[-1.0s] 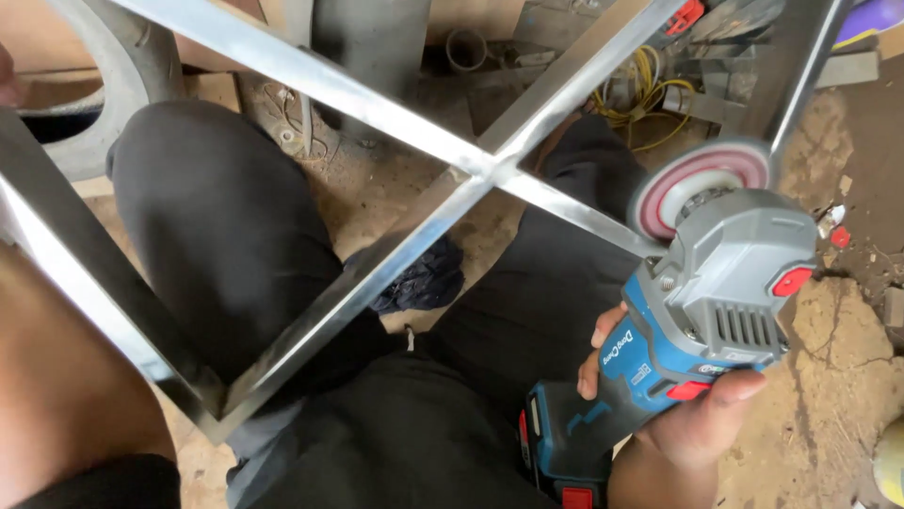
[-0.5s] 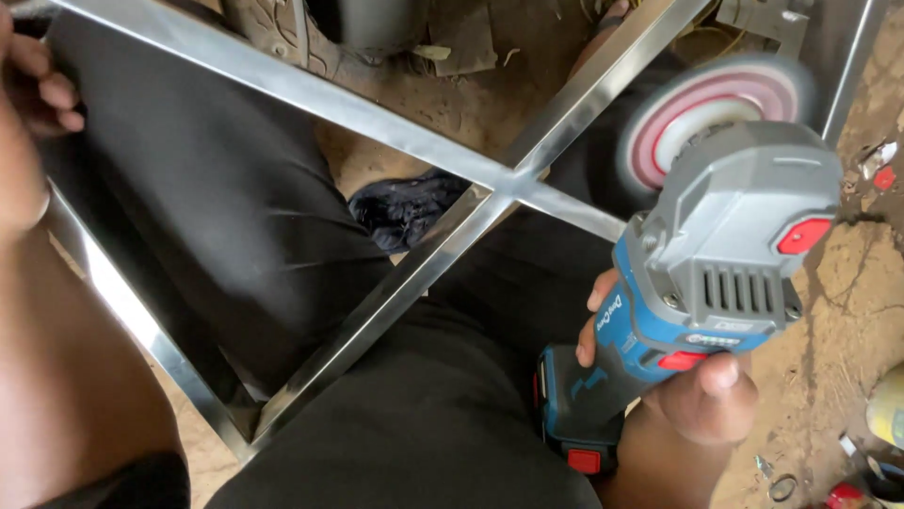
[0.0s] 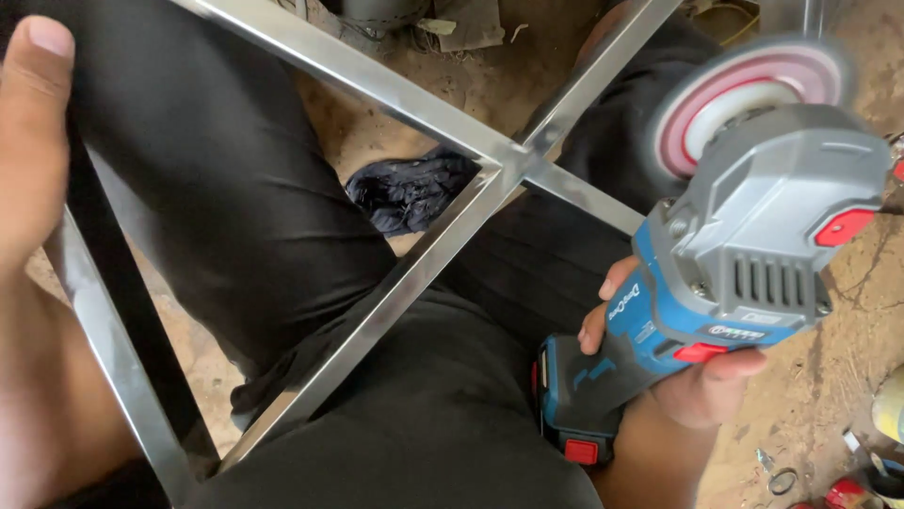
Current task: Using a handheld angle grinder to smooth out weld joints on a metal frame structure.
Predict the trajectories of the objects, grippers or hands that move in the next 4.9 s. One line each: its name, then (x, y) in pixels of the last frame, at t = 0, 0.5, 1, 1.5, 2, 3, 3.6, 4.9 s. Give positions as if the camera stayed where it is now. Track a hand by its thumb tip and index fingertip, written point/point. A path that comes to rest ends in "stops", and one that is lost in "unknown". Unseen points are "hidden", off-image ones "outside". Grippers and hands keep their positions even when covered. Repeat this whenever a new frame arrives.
blue and grey angle grinder: (713, 276) (712, 276) (719, 287) (687, 273) (612, 252) (647, 310) (589, 302) (565, 305)
steel frame with X-shaped brace: (518, 160) (524, 167) (520, 173) (581, 119) (572, 90) (607, 89) (619, 92) (618, 95)
left hand: (43, 27)/outside outside/(432, 446) (357, 386)/(347, 356) (385, 294)/(385, 278) (400, 286)/(378, 282) (405, 287)/(392, 280) (401, 294)/(399, 277) (400, 297)/(397, 278)
right hand: (759, 360)/(676, 232) (751, 363)/(653, 256) (770, 375)/(659, 256) (724, 355)/(620, 250) (665, 314)/(550, 265) (653, 395)/(612, 273) (602, 360)/(614, 362) (581, 362)/(575, 356)

